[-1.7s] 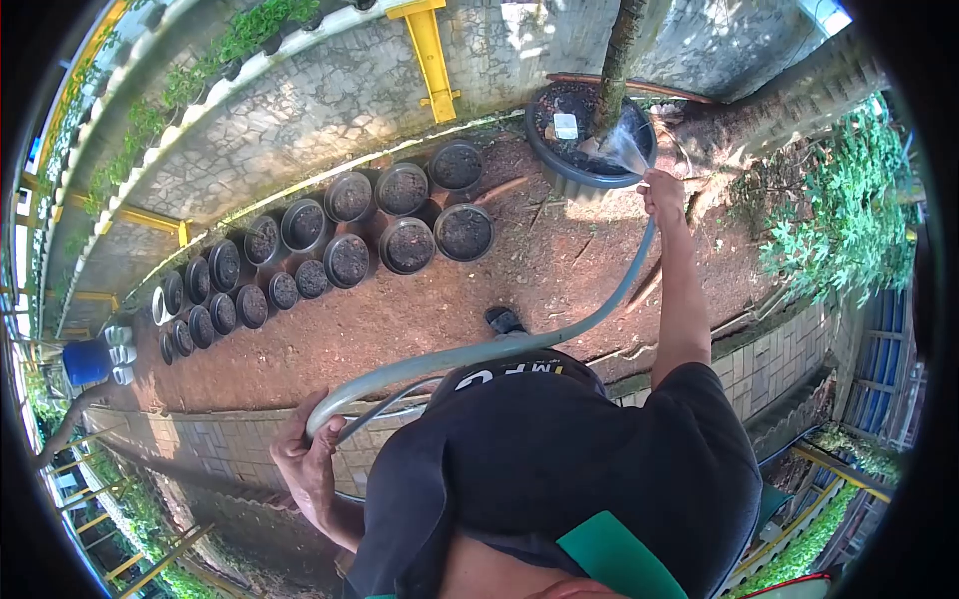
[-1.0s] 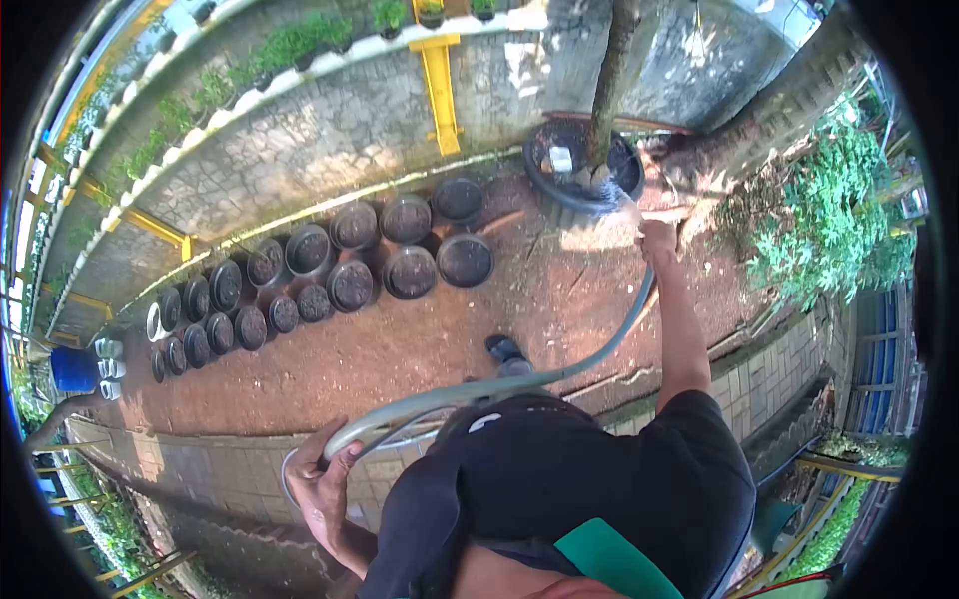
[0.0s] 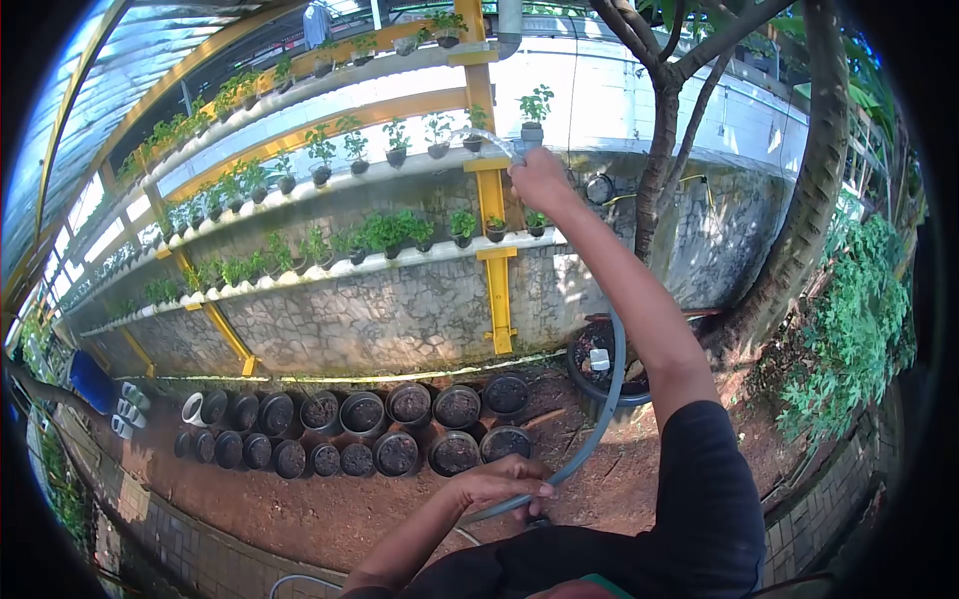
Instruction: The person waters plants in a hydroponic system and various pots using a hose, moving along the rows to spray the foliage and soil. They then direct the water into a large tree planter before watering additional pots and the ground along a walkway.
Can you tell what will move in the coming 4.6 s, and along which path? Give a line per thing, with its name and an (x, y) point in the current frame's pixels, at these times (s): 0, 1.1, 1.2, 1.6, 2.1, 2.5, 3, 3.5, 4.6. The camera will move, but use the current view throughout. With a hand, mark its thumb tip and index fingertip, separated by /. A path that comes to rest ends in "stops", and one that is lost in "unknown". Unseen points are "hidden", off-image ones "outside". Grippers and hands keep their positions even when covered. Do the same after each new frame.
grey-blue garden hose: (608, 407) (574, 157) (571, 176) (540, 196) (543, 227) (541, 229) (546, 232) (549, 237) (627, 319)
left hand: (551, 486)/(550, 497) (566, 243)/(565, 243) (546, 315)/(545, 314) (452, 428)/(444, 431) (433, 428)/(430, 428) (421, 425)/(419, 426) (420, 424)/(416, 422) (415, 423)/(412, 420) (518, 430)/(513, 420)
right hand: (513, 165)/(522, 175) (562, 60)/(567, 63) (567, 47)/(574, 47) (567, 50)/(564, 61) (585, 57)/(578, 68) (586, 62)/(580, 70) (588, 62)/(581, 71) (588, 64)/(583, 73) (567, 220)/(568, 214)

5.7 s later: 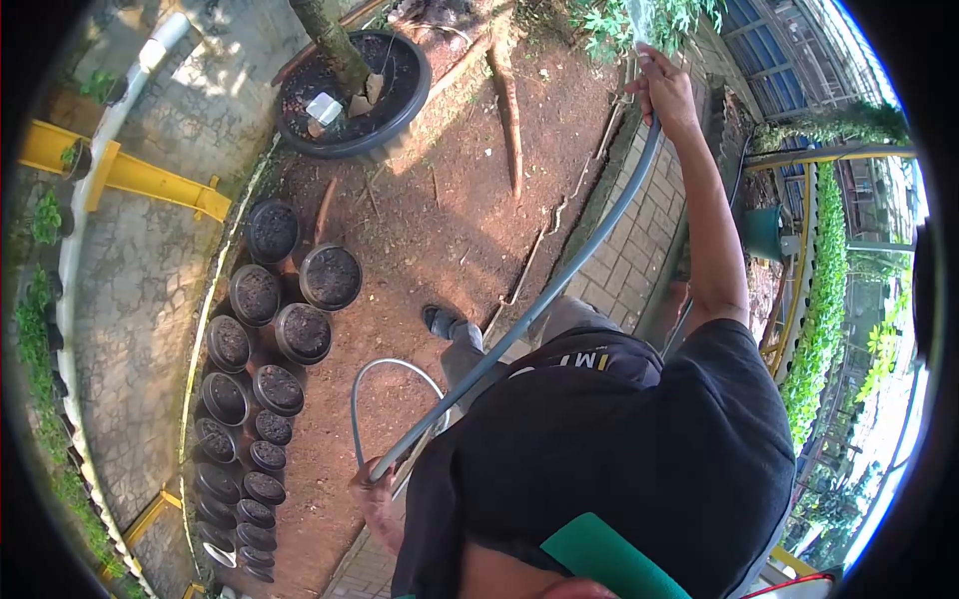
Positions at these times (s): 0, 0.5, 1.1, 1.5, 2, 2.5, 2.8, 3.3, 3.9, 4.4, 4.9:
grey-blue garden hose: (542, 302) (609, 270) (694, 343) (727, 374) (745, 418) (664, 431) (670, 462) (649, 533) (564, 586) outside outside
left hand: (390, 467)/(386, 461) (438, 404)/(431, 403) (707, 437)/(697, 446) (732, 453)/(728, 455) (780, 438)/(779, 436) (707, 477)/(701, 481) (696, 498)/(693, 495) (675, 535)/(673, 533) (622, 573)/(617, 573) outside outside
right hand: (642, 62)/(639, 46) (708, 116)/(703, 99) (685, 153)/(677, 145) (673, 214)/(664, 206) (653, 439)/(643, 446) (539, 364)/(532, 363) (537, 482)/(529, 483) (535, 594)/(527, 597) outside outside outside

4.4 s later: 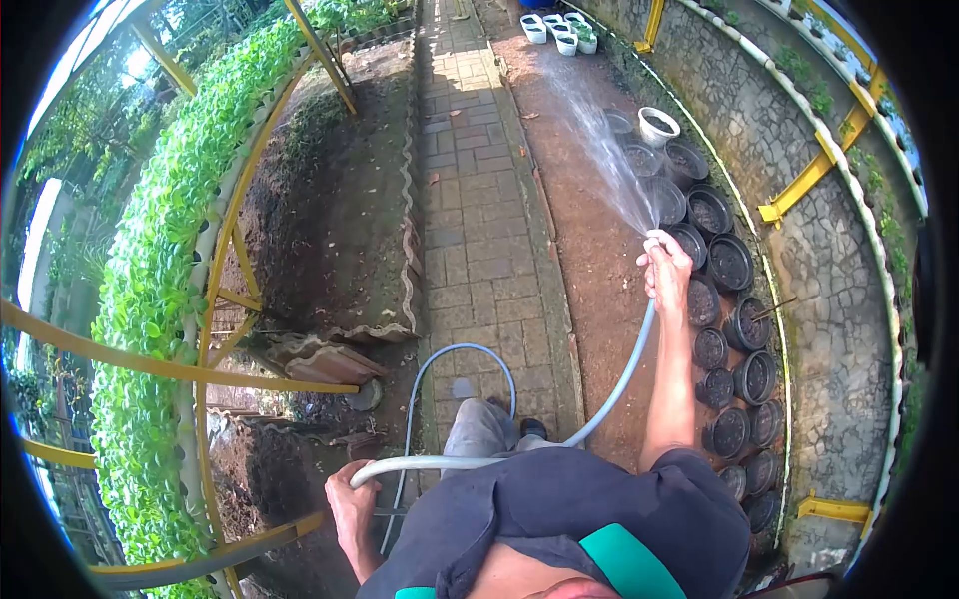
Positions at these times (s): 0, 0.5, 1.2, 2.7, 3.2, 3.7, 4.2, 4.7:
grey-blue garden hose: (566, 443) (510, 218) (443, 83) (424, 59) (440, 57) (446, 48) (434, 35) (436, 33)
left hand: (367, 474)/(371, 464) (371, 255)/(373, 267) (352, 83)/(362, 96) (354, 54)/(362, 65) (364, 47)/(371, 59) (380, 39)/(385, 52) (361, 44)/(369, 55) (356, 41)/(364, 51)
right hand: (652, 244)/(649, 233) (581, 122)/(581, 119) (524, 61)/(526, 61) (496, 39)/(497, 38) (546, 50)/(549, 51) (553, 36)/(556, 34) (534, 6)/(536, 2) (523, 4)/(525, 3)

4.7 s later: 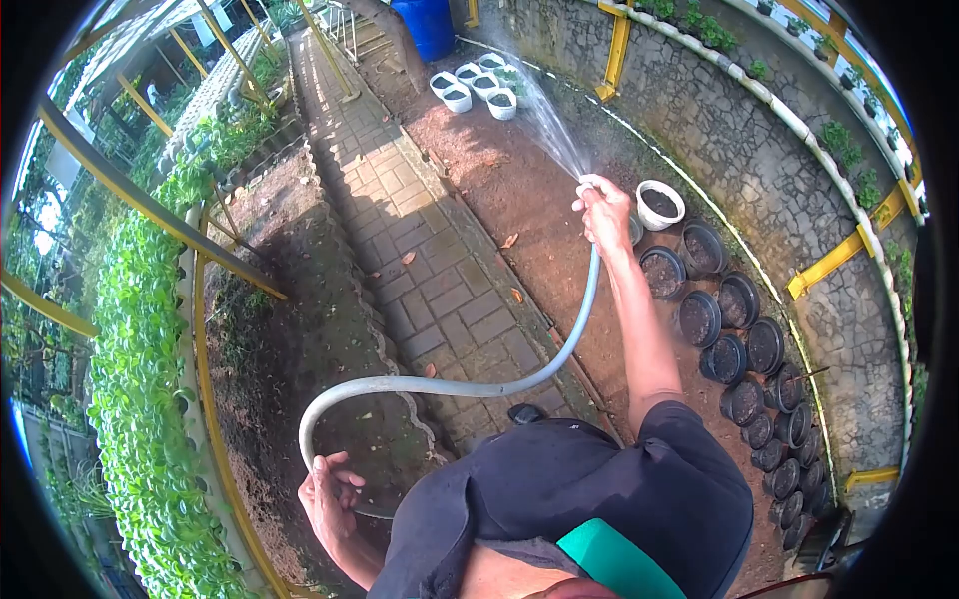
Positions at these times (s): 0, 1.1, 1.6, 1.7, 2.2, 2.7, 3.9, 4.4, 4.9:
grey-blue garden hose: (479, 389) (490, 338) (494, 434) (529, 442) (590, 495) (570, 460) (493, 299) (524, 355) (532, 381)
left hand: (315, 458)/(341, 458) (376, 372)/(369, 370) (399, 528)/(395, 523) (455, 534)/(441, 529) outside (523, 569)/(522, 572) (440, 360)/(442, 385) (464, 414)/(469, 429) (509, 457)/(514, 466)
right hand: (584, 189)/(581, 180) (408, 249)/(404, 247) (387, 296)/(383, 295) (392, 323)/(386, 322) (442, 387)/(436, 386) (451, 386)/(447, 387) (417, 224)/(414, 223) (448, 373)/(446, 378) (458, 416)/(456, 420)

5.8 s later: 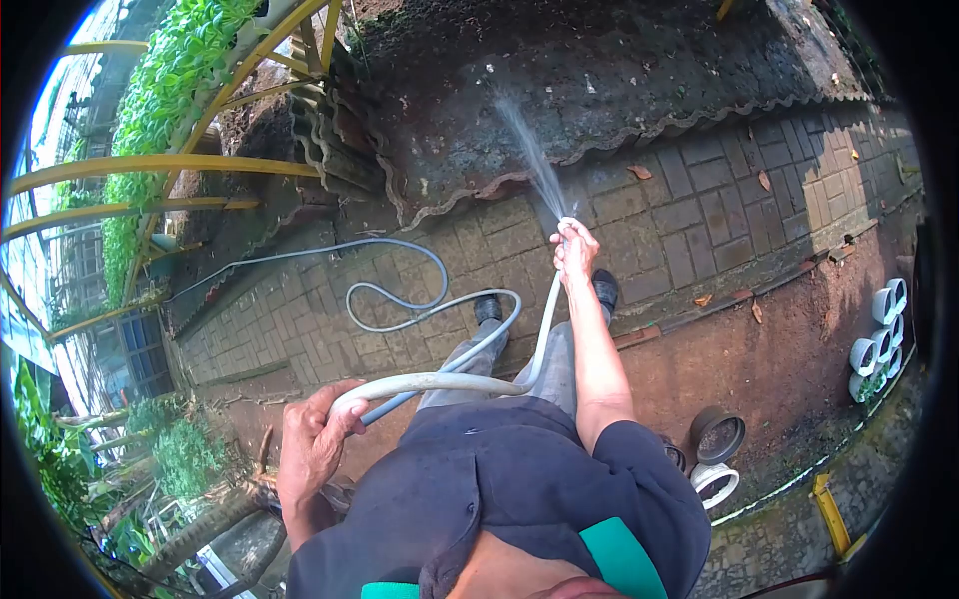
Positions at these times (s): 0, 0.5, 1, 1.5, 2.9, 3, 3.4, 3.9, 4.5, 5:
grey-blue garden hose: (494, 386) (416, 374) (381, 392) (387, 389) (800, 192) (824, 146) (864, 106) hidden hidden hidden
left hand: (364, 403)/(359, 387) (294, 376)/(293, 359) (256, 387)/(257, 373) (265, 402)/(262, 382) (836, 39)/(797, 38) unknown
right hand: (564, 225)/(562, 220) (553, 238)/(555, 231) (452, 266)/(453, 260) (532, 257)/(535, 250) (780, 134)/(776, 130) (805, 129)/(801, 125) (843, 117)/(840, 114) (848, 96)/(846, 95) (863, 109)/(862, 109) (893, 146)/(893, 145)

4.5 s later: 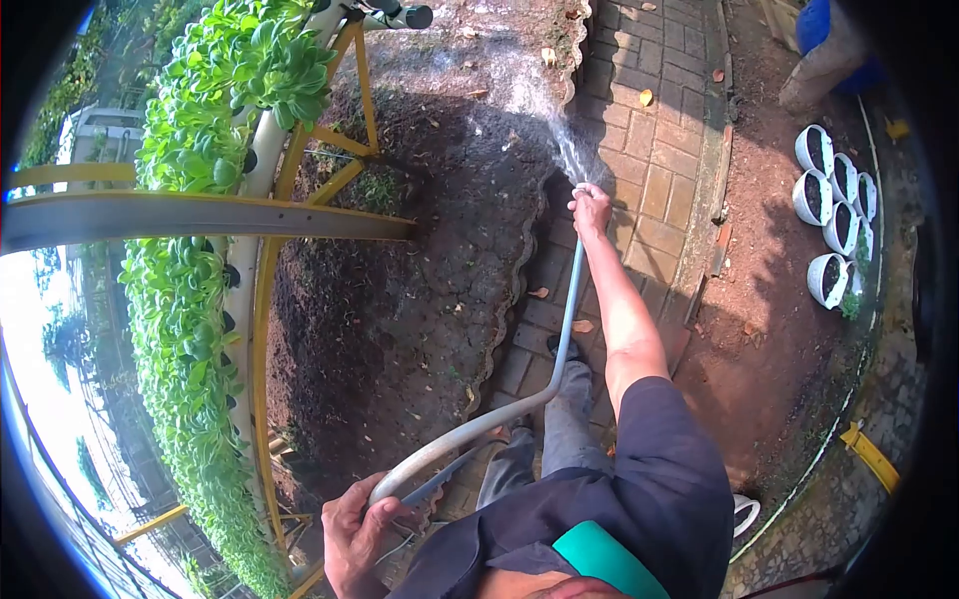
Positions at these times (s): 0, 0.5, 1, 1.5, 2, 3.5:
grey-blue garden hose: (517, 407) (537, 394) (561, 442) (542, 491) (463, 589) outside
left hand: (396, 500)/(391, 475) (404, 495)/(395, 475) (409, 545)/(395, 502) (370, 512)/(374, 503) (328, 595)/(328, 588) outside
right hand: (575, 188)/(575, 184) (656, 177)/(654, 170) (706, 317)/(705, 311) (749, 335)/(750, 328) (687, 492)/(693, 484) outside

